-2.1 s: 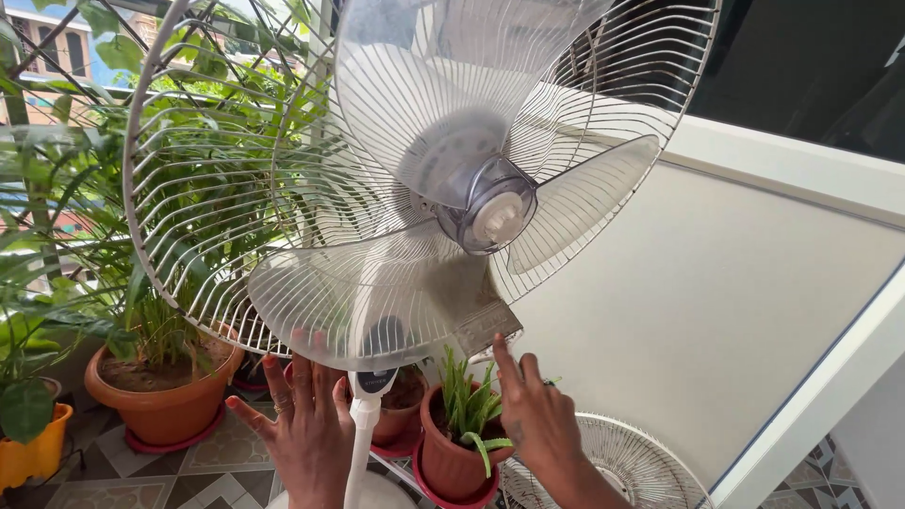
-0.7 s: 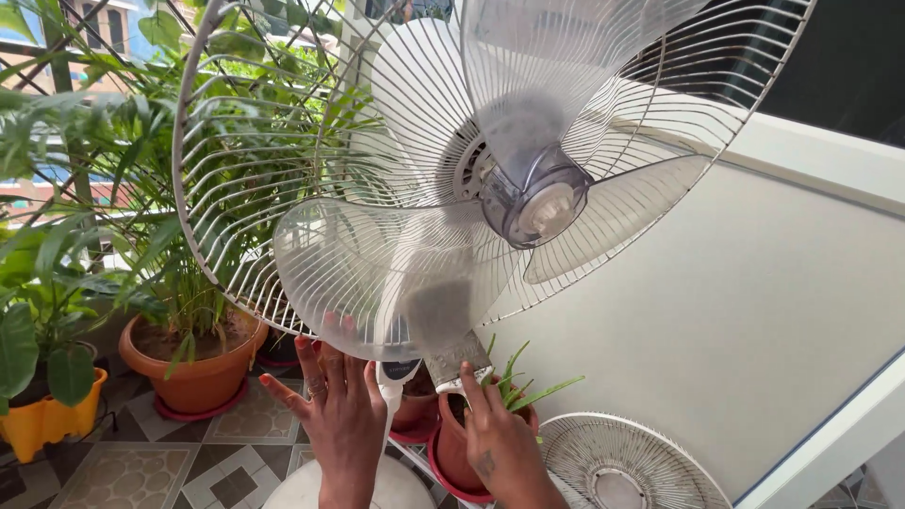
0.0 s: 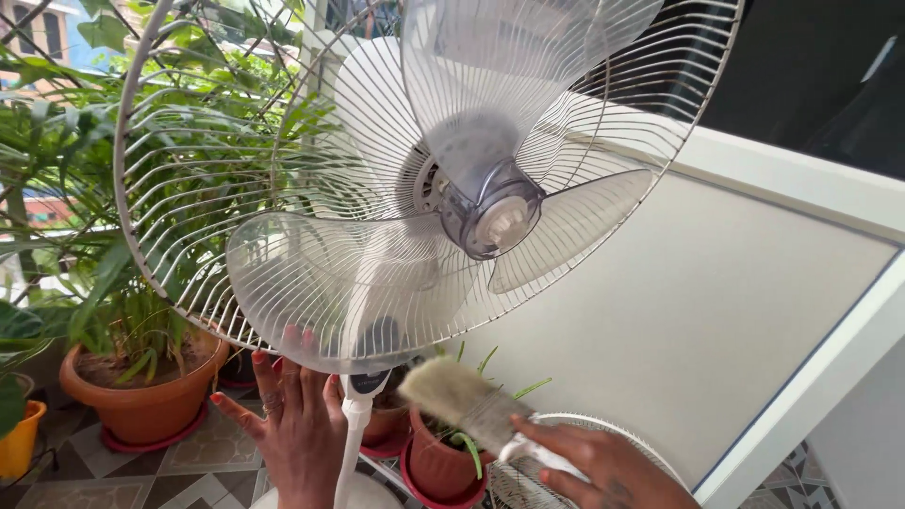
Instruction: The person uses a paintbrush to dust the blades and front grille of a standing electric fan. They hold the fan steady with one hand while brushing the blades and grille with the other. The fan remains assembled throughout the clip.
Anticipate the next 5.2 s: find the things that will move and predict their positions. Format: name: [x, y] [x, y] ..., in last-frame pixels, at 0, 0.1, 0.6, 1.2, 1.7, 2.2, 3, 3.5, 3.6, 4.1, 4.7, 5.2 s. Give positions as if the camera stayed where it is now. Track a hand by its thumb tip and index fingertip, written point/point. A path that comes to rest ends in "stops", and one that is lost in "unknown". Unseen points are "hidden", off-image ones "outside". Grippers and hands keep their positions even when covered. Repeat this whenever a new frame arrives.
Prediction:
wide paintbrush with white handle: [492, 420] [560, 378] [631, 259] [523, 309] [494, 336] [513, 369] [647, 254] [568, 271] [566, 276] [579, 300] [489, 458] [695, 163]
left hand: [333, 381]/[311, 341] [334, 382]/[309, 341] [350, 394]/[268, 351] [347, 388]/[288, 351] [339, 385]/[289, 348] [335, 387]/[287, 349] [332, 382]/[288, 349] [325, 382]/[301, 342] [321, 382]/[300, 341] [320, 384]/[304, 343] [328, 387]/[304, 347] [365, 374]/[339, 341]
right hand: [548, 475]/[528, 419] [595, 452]/[586, 383] [631, 325]/[651, 272] [532, 367]/[537, 318] [510, 404]/[510, 345] [553, 429]/[530, 373] [657, 319]/[662, 254] [593, 332]/[583, 279] [596, 341]/[580, 285] [598, 359]/[586, 309] [528, 489]/[506, 451] [701, 284]/[726, 206]

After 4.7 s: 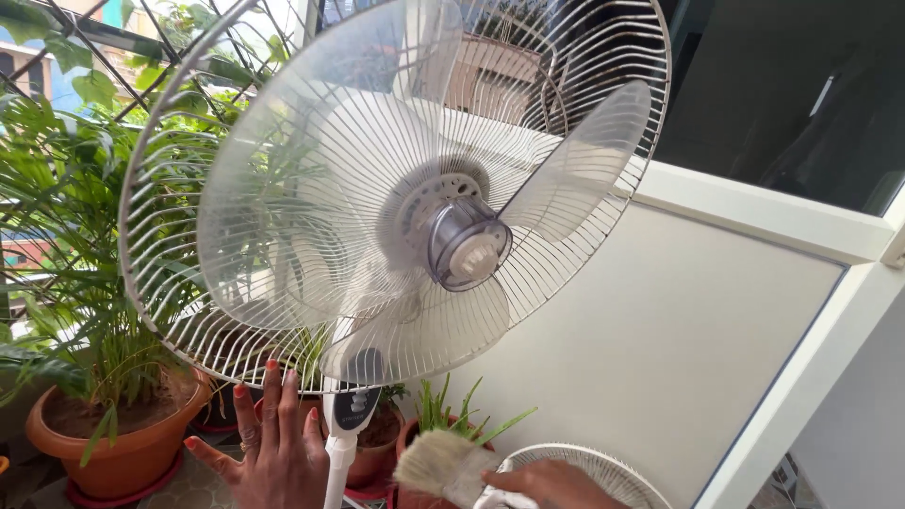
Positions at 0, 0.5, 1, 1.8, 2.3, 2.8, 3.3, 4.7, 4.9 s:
wide paintbrush with white handle: [474, 478] [641, 190] [629, 246] [565, 221] [568, 224] [589, 239] [655, 292] [630, 181] [636, 195]
left hand: [310, 415]/[285, 376] [347, 400]/[320, 368] [431, 452]/[353, 385] [408, 457]/[359, 384] [377, 417]/[362, 376] [378, 416]/[364, 381] [336, 426]/[352, 368] [350, 412]/[351, 362] [343, 416]/[352, 363]
right hand: [512, 506]/[490, 469] [655, 298]/[670, 228] [661, 317]/[644, 249] [628, 234]/[574, 226] [620, 281]/[576, 230] [608, 279]/[599, 248] [715, 382]/[686, 310] [699, 247]/[642, 197] [693, 256]/[652, 208]

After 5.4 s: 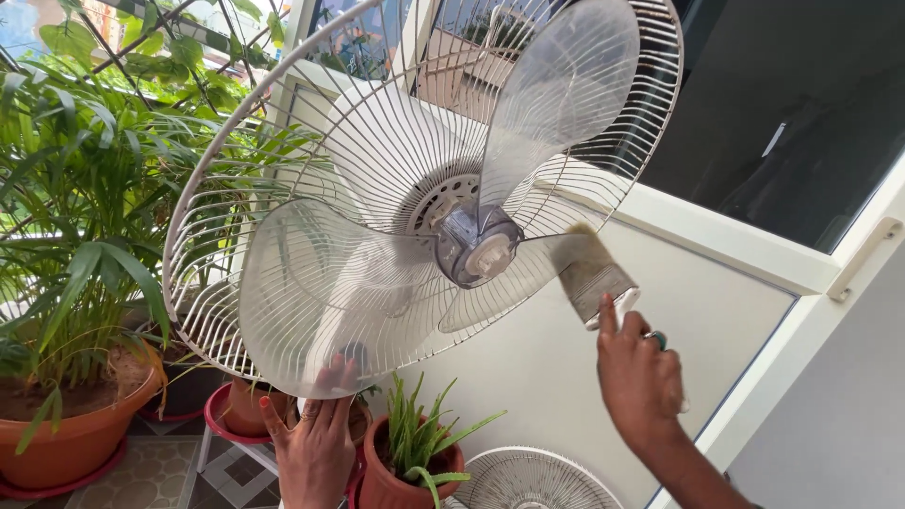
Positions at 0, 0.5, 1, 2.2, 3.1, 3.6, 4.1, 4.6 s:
wide paintbrush with white handle: [597, 288] [447, 379] [401, 432] [392, 358] [409, 337] [379, 372] [418, 494] [513, 354]
left hand: [322, 422]/[348, 363] [351, 410]/[345, 361] [334, 416]/[332, 360] [338, 413]/[242, 372] [355, 421]/[255, 376] [356, 417]/[265, 369] [339, 426]/[251, 375] [341, 425]/[258, 371]
right hand: [626, 342]/[613, 295] [467, 446]/[470, 389] [432, 482]/[427, 426] [388, 424]/[404, 363] [399, 394]/[423, 344] [385, 433]/[393, 371] outside/[439, 475] [510, 410]/[524, 367]

